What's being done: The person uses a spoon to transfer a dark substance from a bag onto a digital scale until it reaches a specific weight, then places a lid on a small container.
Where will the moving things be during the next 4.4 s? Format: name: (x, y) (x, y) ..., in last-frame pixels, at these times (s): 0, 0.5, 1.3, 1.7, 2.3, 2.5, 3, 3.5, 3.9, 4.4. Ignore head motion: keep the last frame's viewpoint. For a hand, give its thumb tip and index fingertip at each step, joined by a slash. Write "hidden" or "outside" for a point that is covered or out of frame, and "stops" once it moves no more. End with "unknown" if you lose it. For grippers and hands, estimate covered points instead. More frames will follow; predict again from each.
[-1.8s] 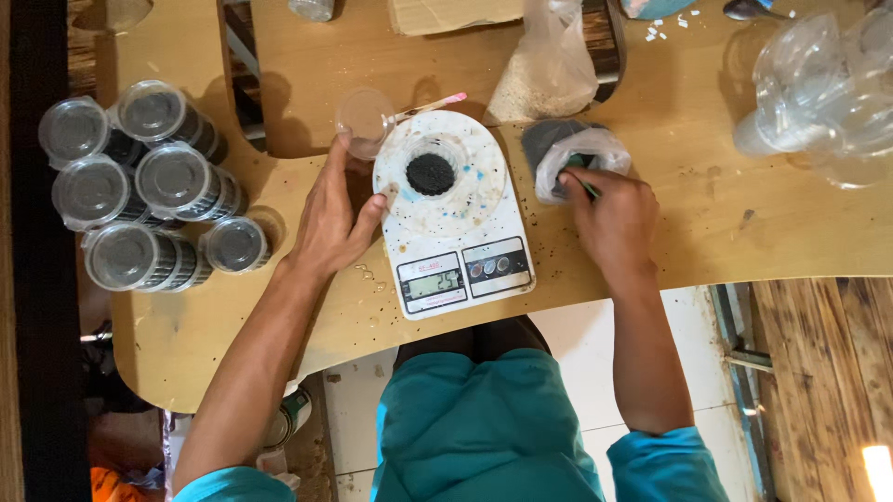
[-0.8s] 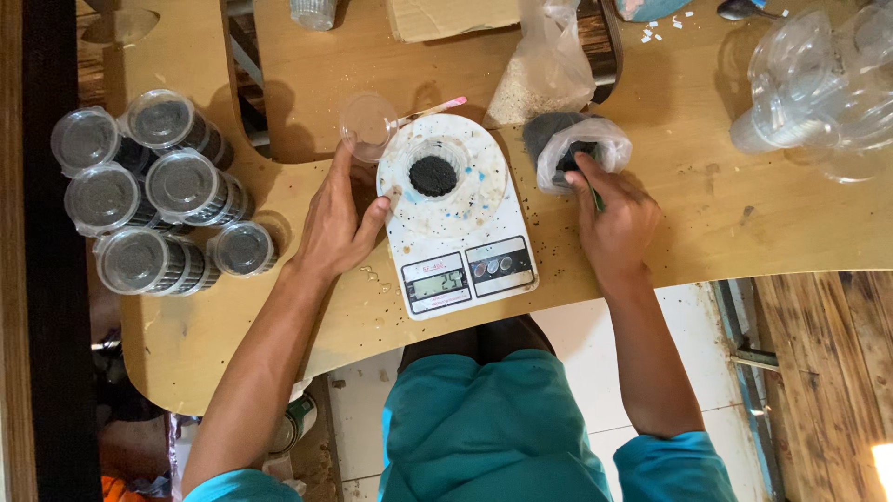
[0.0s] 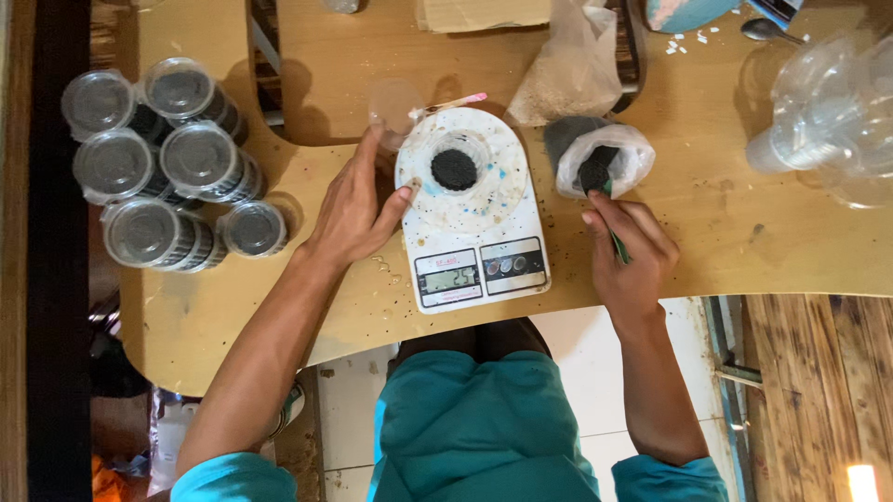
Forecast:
green plastic spoon: (607, 209) (507, 187) (626, 189) (616, 191) (611, 181) (614, 185) (610, 191) (618, 192) (610, 216) (490, 190)
right hand: (586, 211)/(586, 196) (489, 187)/(484, 173) (612, 178)/(605, 171) (605, 187)/(595, 180) (598, 168)/(596, 158) (594, 172)/(596, 160) (589, 181)/(590, 168) (601, 184)/(602, 173) (589, 204)/(587, 191) (480, 183)/(475, 167)

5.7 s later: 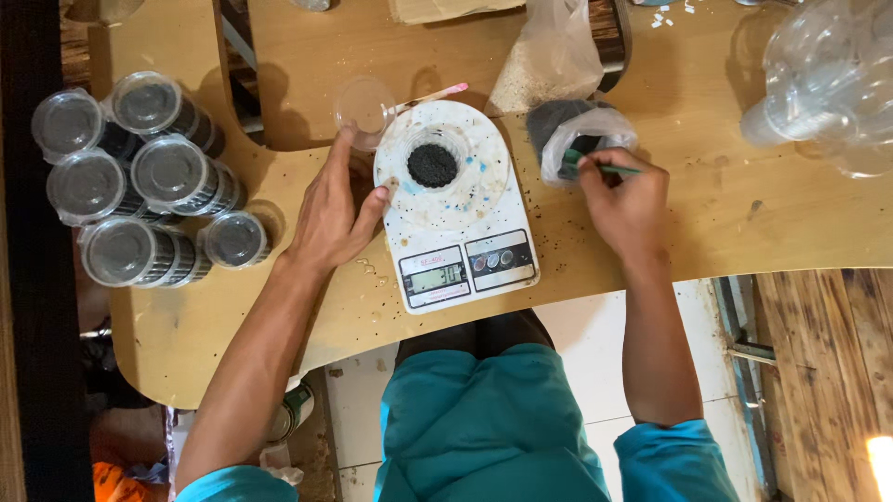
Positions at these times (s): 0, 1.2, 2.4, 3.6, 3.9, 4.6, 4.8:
green plastic spoon: (601, 166) (611, 179) (461, 176) (602, 160) (598, 145) (600, 164) (604, 166)
right hand: (589, 163)/(581, 163) (594, 173)/(592, 163) (455, 173)/(441, 165) (588, 151)/(585, 152) (585, 131)/(585, 135) (579, 149)/(581, 143) (586, 156)/(587, 146)

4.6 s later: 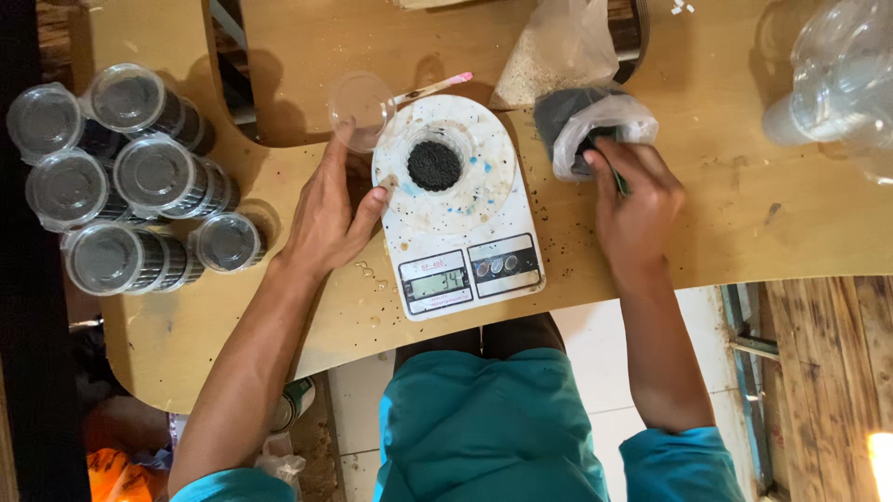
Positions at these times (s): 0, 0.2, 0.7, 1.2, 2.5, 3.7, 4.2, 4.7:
green plastic spoon: (611, 167) (616, 170) (618, 192) (478, 187) (609, 162) (605, 199) (622, 210) (517, 203)
left hand: (379, 189)/(345, 113) (382, 190)/(347, 114) (385, 192)/(353, 123) (384, 196)/(351, 122) (383, 196)/(353, 125) (382, 193)/(355, 128) (381, 193)/(356, 123) (386, 195)/(360, 130)
right hand: (590, 151)/(592, 144) (596, 159)/(598, 148) (595, 189)/(597, 177) (459, 186)/(457, 171) (596, 156)/(593, 145) (588, 187)/(589, 170) (602, 207)/(605, 191) (495, 203)/(493, 189)

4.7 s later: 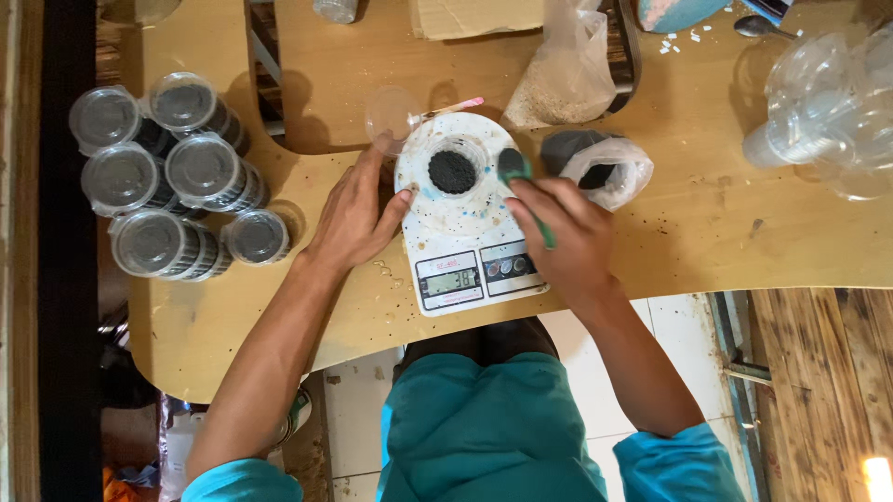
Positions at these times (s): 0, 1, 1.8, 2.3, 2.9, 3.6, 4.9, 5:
green plastic spoon: (530, 199) (651, 208) (627, 187) (606, 182) (608, 199) (618, 207) (488, 190) (494, 189)
right hand: (511, 200)/(509, 187) (636, 195)/(629, 199) (610, 184)/(601, 212) (598, 190)/(585, 179) (600, 190)/(590, 177) (610, 204)/(602, 189) (488, 186)/(470, 184) (494, 187)/(477, 184)

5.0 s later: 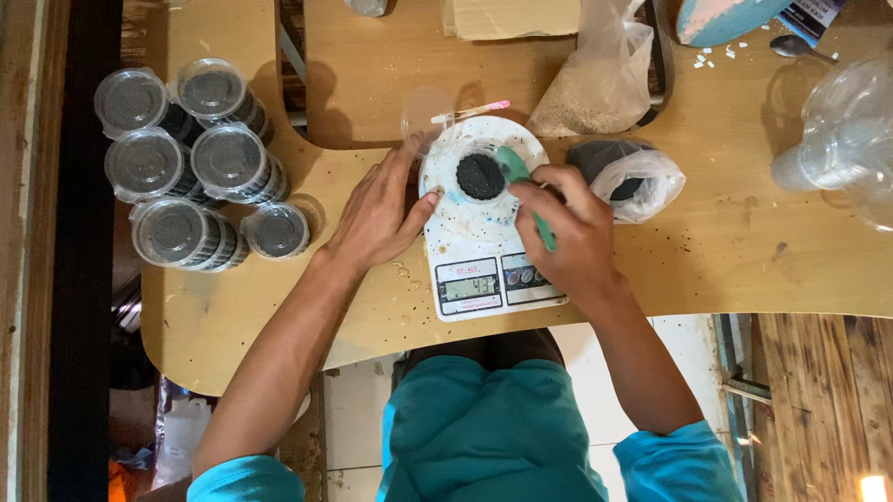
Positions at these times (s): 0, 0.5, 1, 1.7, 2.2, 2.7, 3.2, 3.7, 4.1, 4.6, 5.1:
green plastic spoon: (527, 198) (657, 218) (650, 213) (639, 212) (651, 225) (617, 220) (524, 199) (606, 201) (681, 224) (626, 208) (622, 206)
right hand: (527, 196)/(510, 192) (636, 208)/(629, 207) (636, 212)/(629, 204) (626, 200)/(621, 186) (640, 221)/(635, 210) (606, 214)/(600, 203) (518, 195)/(505, 186) (588, 193)/(578, 185) (664, 220)/(659, 217) (620, 216)/(636, 172) (544, 205)/(580, 152)

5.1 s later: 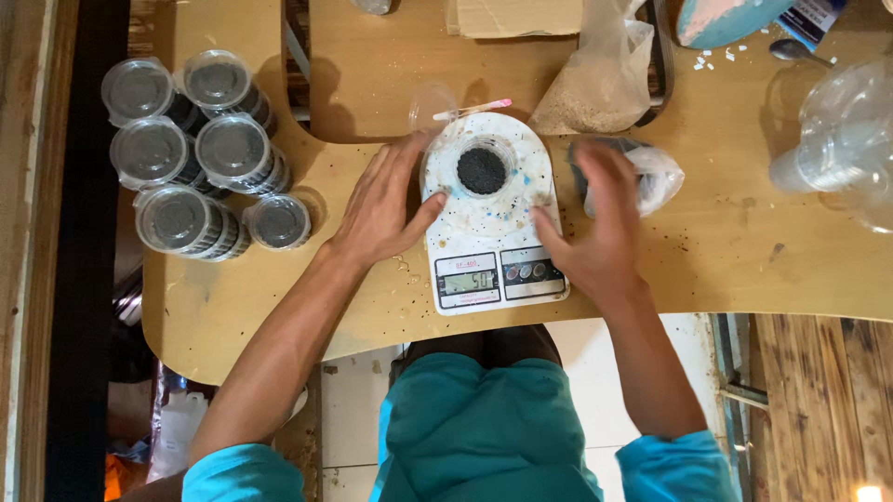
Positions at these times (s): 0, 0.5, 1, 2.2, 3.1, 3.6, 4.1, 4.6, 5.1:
clear round plastic lid: (434, 114) (459, 151) (457, 169) (477, 193) (455, 189) (453, 193) (455, 195) (458, 206) (392, 199)
small clear cup of dark granules: (483, 166) (463, 167) (459, 180) (480, 204) (459, 200) (457, 203) (459, 204) (463, 215) (410, 203)
left hand: (445, 195)/(433, 129) (446, 193)/(445, 150) (443, 200)/(443, 161) (455, 227)/(459, 192) (433, 208)/(441, 176) (436, 206)/(444, 179) (442, 213)/(450, 180) (445, 228)/(447, 196) (396, 227)/(383, 193)
right hand: (542, 202)/(577, 149) (457, 200)/(483, 90) (446, 204)/(471, 134) (515, 166)/(475, 205) (470, 222)/(465, 176) (468, 210)/(461, 198) (462, 222)/(461, 209) (457, 249)/(461, 188) (466, 232)/(462, 166)

